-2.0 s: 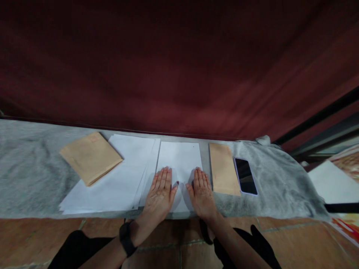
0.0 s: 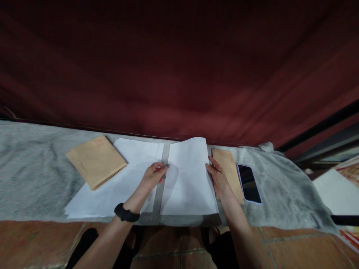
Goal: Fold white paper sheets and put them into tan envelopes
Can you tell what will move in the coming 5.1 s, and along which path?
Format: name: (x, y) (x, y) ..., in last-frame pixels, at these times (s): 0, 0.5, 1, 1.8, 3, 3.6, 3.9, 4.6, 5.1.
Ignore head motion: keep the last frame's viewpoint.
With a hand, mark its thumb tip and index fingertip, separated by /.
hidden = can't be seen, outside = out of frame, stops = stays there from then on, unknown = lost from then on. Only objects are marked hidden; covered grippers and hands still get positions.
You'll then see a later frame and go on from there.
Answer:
white paper sheet: (188, 177) (202, 173) (200, 174) (188, 142) (185, 173) stops
left hand: (170, 168)/(165, 167) (173, 165)/(173, 169) (187, 172)/(184, 173) (165, 159)/(158, 165) (186, 176)/(184, 165) (183, 174)/(175, 161) (181, 173)/(174, 161) (185, 175)/(188, 161) (182, 169)/(181, 158)
right hand: (207, 166)/(207, 159) (212, 161)/(209, 157) unknown

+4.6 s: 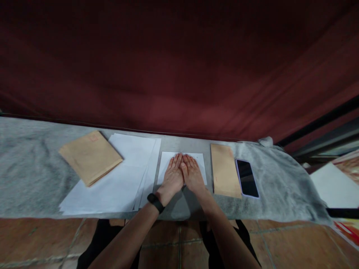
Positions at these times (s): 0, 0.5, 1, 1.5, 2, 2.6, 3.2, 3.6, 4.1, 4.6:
left hand: (183, 170)/(186, 157) (179, 165)/(179, 154) (174, 166)/(170, 154) (178, 187)/(181, 170) (181, 190)/(173, 171) (181, 181)/(180, 165) (180, 169)/(182, 158) (180, 166)/(180, 154) (176, 167)/(172, 155) (178, 187)/(182, 171)
right hand: (183, 165)/(183, 156) (185, 164)/(188, 154) (192, 167)/(200, 156) (182, 184)/(184, 169) (187, 185)/(195, 169) (190, 175)/(192, 163) (183, 165)/(183, 157) (185, 163)/(189, 155) (190, 168)/(198, 157) (180, 187)/(182, 170)

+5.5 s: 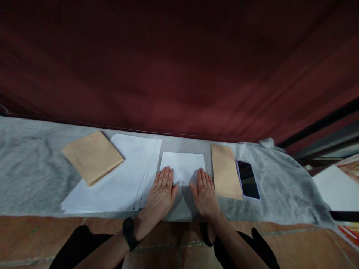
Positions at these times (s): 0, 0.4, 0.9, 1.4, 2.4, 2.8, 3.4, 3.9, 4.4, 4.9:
white paper sheet: (183, 169) (182, 169) (183, 168) (182, 168) (182, 168) (183, 169) (195, 152) (187, 163) (186, 173) (185, 174)
left hand: (177, 185)/(174, 170) (184, 173)/(187, 161) (182, 166)/(183, 155) (179, 170)/(175, 158) (179, 185)/(179, 172) (170, 172)/(168, 161) (174, 162)/(174, 157) (178, 172)/(175, 161) (172, 176)/(166, 155) (171, 176)/(171, 161)
right hand: (192, 184)/(199, 170) (187, 168)/(185, 159) (186, 165)/(190, 155) (190, 168)/(196, 157) (192, 178)/(195, 165) (183, 185)/(185, 170) (200, 166)/(195, 156) (208, 167)/(209, 163) (207, 180)/(206, 169) (194, 179)/(192, 168)

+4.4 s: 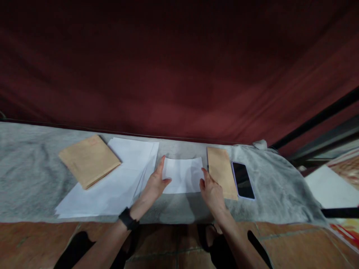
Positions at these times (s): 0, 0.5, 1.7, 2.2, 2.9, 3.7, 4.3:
left hand: (169, 178)/(162, 158) (168, 179)/(168, 164) (183, 175)/(186, 165) (185, 180)/(187, 169) (185, 209)/(188, 188) (185, 213)/(186, 192) (182, 196)/(186, 186)
right hand: (203, 181)/(202, 171) (190, 181)/(188, 170) (188, 180)/(187, 168) (190, 180)/(187, 168) (191, 178)/(188, 168) (177, 180)/(174, 171) (182, 177)/(179, 168)

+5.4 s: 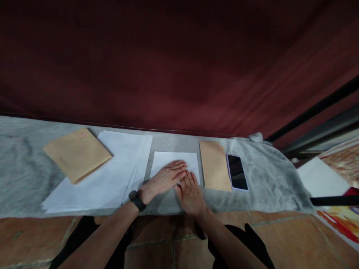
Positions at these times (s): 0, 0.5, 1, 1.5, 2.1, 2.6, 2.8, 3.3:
left hand: (183, 174)/(187, 167) (190, 169)/(194, 162) (193, 171)/(197, 163) (196, 171)/(200, 166) (192, 166)/(194, 157) (195, 188)/(198, 174) (196, 202)/(197, 183) (189, 213)/(194, 204)
right hand: (177, 187)/(179, 174) (194, 176)/(192, 167) (198, 168)/(198, 161) (201, 169)/(195, 161) (192, 178)/(187, 180) (196, 172)/(191, 172) (191, 169)/(186, 164) (180, 174)/(177, 163)

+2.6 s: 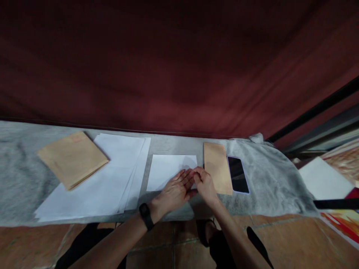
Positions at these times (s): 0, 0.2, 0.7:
left hand: (195, 193)/(198, 178) (196, 207)/(197, 187) (188, 219)/(194, 210)
right hand: (195, 175)/(190, 176) (191, 172)/(185, 168) (179, 178)/(176, 167)

